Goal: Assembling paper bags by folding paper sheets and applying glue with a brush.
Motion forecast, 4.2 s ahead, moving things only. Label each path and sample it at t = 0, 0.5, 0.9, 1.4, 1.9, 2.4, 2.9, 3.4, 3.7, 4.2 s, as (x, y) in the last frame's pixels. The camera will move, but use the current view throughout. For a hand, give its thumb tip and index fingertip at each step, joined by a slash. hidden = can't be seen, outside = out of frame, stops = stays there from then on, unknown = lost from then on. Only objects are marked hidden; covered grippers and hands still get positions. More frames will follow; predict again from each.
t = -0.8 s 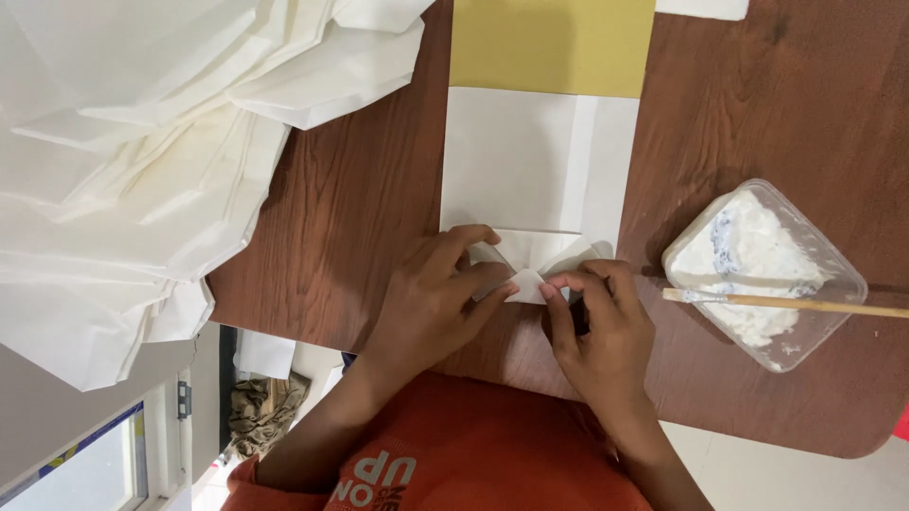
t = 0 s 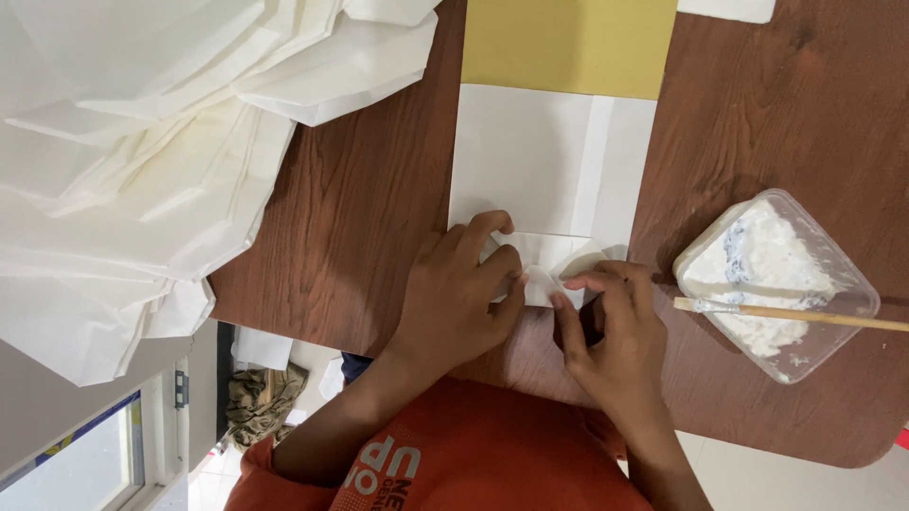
white paper bag: (551, 187) (550, 190) (551, 193) (541, 193) (548, 211) (566, 358) (583, 436) (499, 357) (282, 450) (435, 191)
yellow cardboard template: (568, 45) (568, 45) (568, 45) (568, 45) (568, 45) (559, 201) (518, 286) (220, 329) outside outside
left hand: (519, 270)/(508, 277) (524, 259)/(515, 257) (512, 272)/(514, 249) (498, 290)/(520, 270) (514, 332)/(523, 307) (519, 451)/(530, 429) outside (312, 440)/(294, 417) (98, 491)/(124, 443) outside/(57, 476)
right hand: (558, 289)/(573, 284) (565, 289)/(585, 284) (556, 279)/(584, 259) (559, 280)/(565, 264) (552, 344)/(560, 318) (584, 438)/(550, 445) (593, 443)/(587, 447) (579, 432)/(574, 415) outside/(413, 483) (518, 321)/(514, 355)

